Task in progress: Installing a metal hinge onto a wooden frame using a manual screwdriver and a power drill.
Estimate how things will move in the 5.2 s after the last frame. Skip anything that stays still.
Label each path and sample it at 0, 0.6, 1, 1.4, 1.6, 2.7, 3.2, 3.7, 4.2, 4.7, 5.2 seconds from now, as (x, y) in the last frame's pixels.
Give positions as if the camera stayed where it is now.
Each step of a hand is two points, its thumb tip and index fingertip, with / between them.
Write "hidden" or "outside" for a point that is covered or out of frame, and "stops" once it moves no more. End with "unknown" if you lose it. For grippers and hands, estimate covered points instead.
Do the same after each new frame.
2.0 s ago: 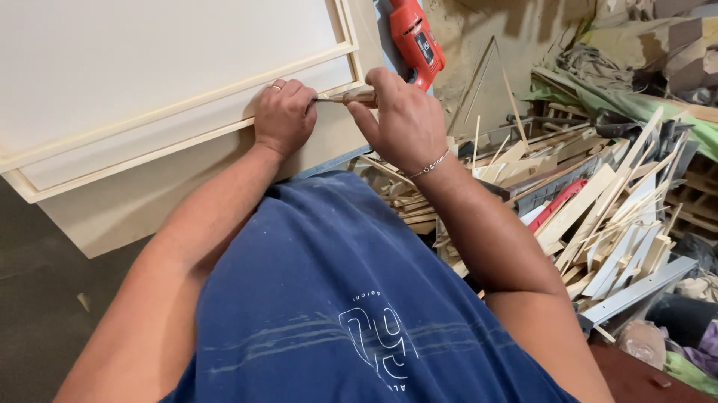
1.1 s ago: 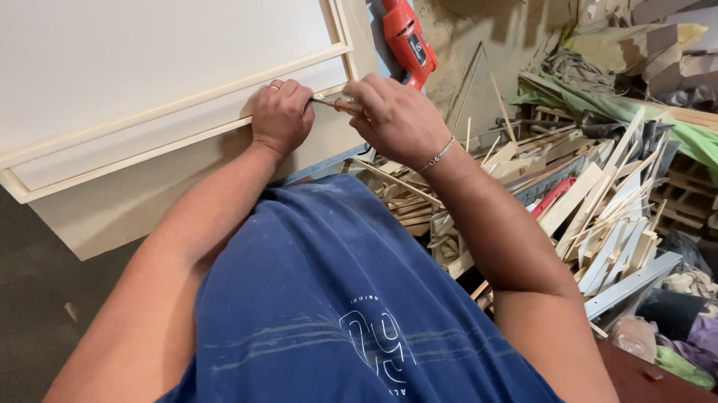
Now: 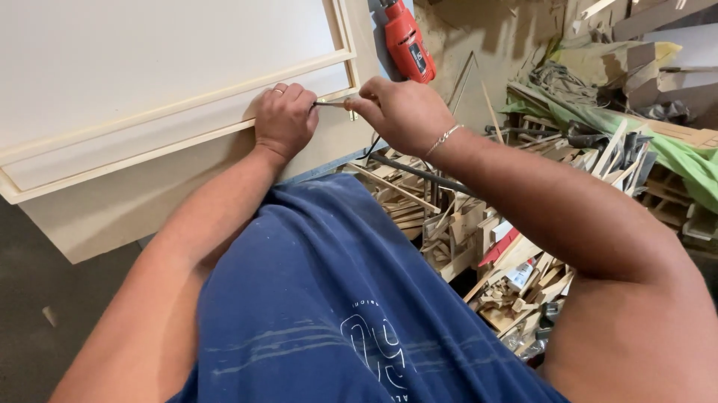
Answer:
right hand: (350, 103)/(364, 96) (370, 114)/(339, 91) (364, 128)/(340, 90) (349, 97)/(376, 88) (359, 111)/(362, 89) (360, 97)/(375, 89) (372, 101)/(380, 82) (376, 119)/(364, 86) (380, 118)/(355, 92) (349, 111)/(360, 89) (352, 88)/(350, 83)

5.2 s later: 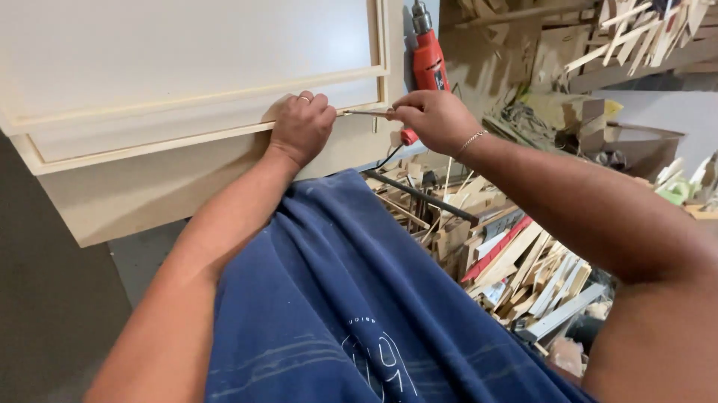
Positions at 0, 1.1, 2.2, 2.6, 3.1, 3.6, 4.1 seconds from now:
right hand: (392, 112)/(388, 106) (399, 122)/(398, 123) (403, 119)/(401, 114) (410, 139)/(398, 123) (392, 137)/(384, 125) (422, 139)/(396, 125) (396, 130)/(386, 123)

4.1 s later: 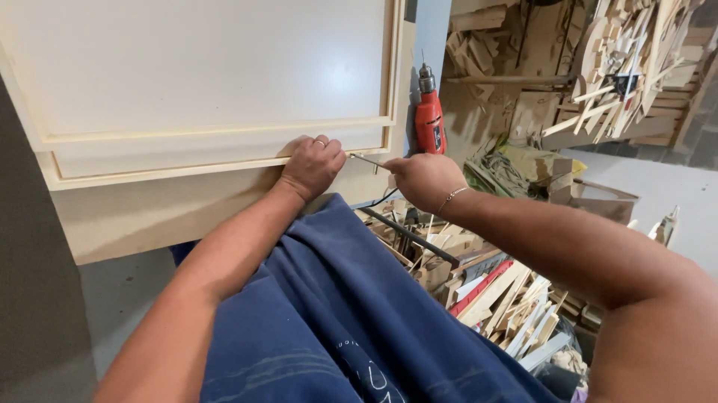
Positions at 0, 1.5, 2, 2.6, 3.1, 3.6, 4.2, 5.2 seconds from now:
screwdriver with amber handle: (383, 166) (390, 186) (393, 184) (389, 167) (383, 163) (381, 161) (388, 164) (400, 166)
right hand: (400, 177)/(390, 169) (401, 204)/(401, 189) (407, 197)/(402, 184) (422, 179)/(398, 170) (416, 173)/(395, 167) (417, 172)/(393, 165) (397, 172)/(389, 160) (422, 181)/(412, 169)

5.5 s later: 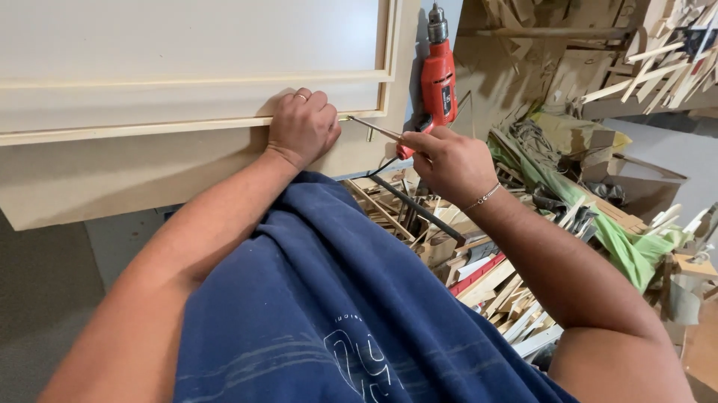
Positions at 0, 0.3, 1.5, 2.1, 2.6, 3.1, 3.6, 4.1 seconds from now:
screwdriver with amber handle: (393, 135) (390, 128) (388, 124) (391, 122) (385, 200) (390, 208) (415, 183) (420, 180)
left hand: (335, 113)/(322, 121) (336, 116)/(325, 120) (333, 108)/(330, 117) (331, 107)/(328, 115) (327, 119)/(318, 120) (317, 116)/(316, 110) (309, 115)/(312, 110) (318, 122)/(320, 109)
right hand: (419, 153)/(403, 139) (420, 141)/(403, 136) (413, 138)/(395, 125) (402, 133)/(399, 117) (389, 221)/(393, 206) (392, 224)/(395, 212) (416, 197)/(418, 187) (422, 192)/(423, 181)

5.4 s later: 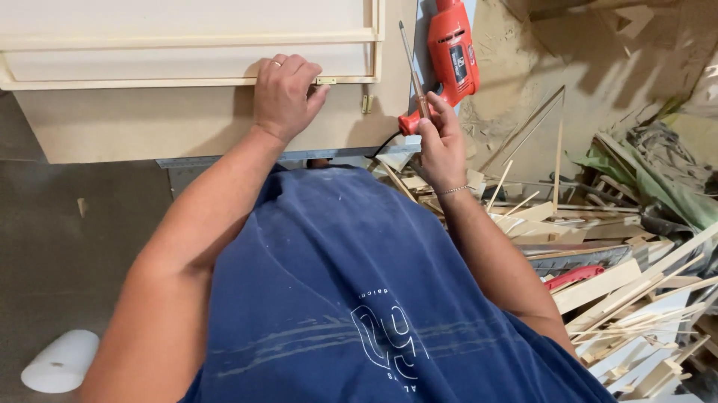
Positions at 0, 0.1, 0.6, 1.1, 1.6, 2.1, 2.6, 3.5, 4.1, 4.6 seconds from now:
screwdriver with amber handle: (420, 92) (420, 91) (414, 105) (423, 99) (430, 145) (423, 135) (414, 133) (424, 138) stops
left hand: (327, 86)/(318, 77) (316, 78)/(308, 66) (267, 52)/(260, 36) (333, 109)/(326, 105) (360, 116)/(356, 117) (316, 146)/(303, 141) (315, 86)/(313, 90) (318, 87)/(309, 83) (314, 84)/(307, 79) (312, 83)/(305, 79)
right hand: (423, 122)/(429, 95) (425, 120)/(431, 93) (413, 133)/(420, 111) (418, 125)/(431, 101) (429, 172)/(435, 150) (427, 160)/(431, 139) (421, 157)/(420, 140) (432, 160)/(429, 144) stops

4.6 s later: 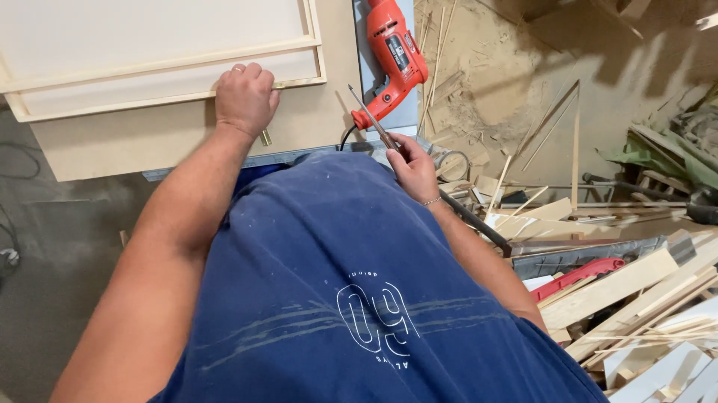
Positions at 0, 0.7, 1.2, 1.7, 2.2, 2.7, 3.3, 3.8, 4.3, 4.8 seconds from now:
screwdriver with amber handle: (380, 130) (374, 129) (368, 130) (345, 138) (235, 162) (171, 131) (156, 121) stops
small brass hinge: (265, 138) (265, 138) (272, 144) (214, 141) (150, 137) (79, 134) (89, 125) (58, 101) (71, 106) (61, 105)
left hand: (274, 92)/(264, 88) (278, 94)/(267, 85) (276, 149)/(271, 134) (268, 153)/(264, 156) (163, 143)/(157, 144) (88, 133)/(84, 140) (83, 127)/(85, 134) (45, 103)/(51, 106) (57, 103)/(60, 112) (54, 104)/(63, 109)
right hand: (389, 150)/(389, 137) (386, 151)/(383, 136) (381, 150)/(379, 132) (364, 155)/(361, 138) (264, 171)/(264, 155) (214, 140)/(208, 124) (124, 131)/(131, 138) (107, 113)/(111, 121) (113, 120)/(123, 127) (105, 112)/(107, 113)

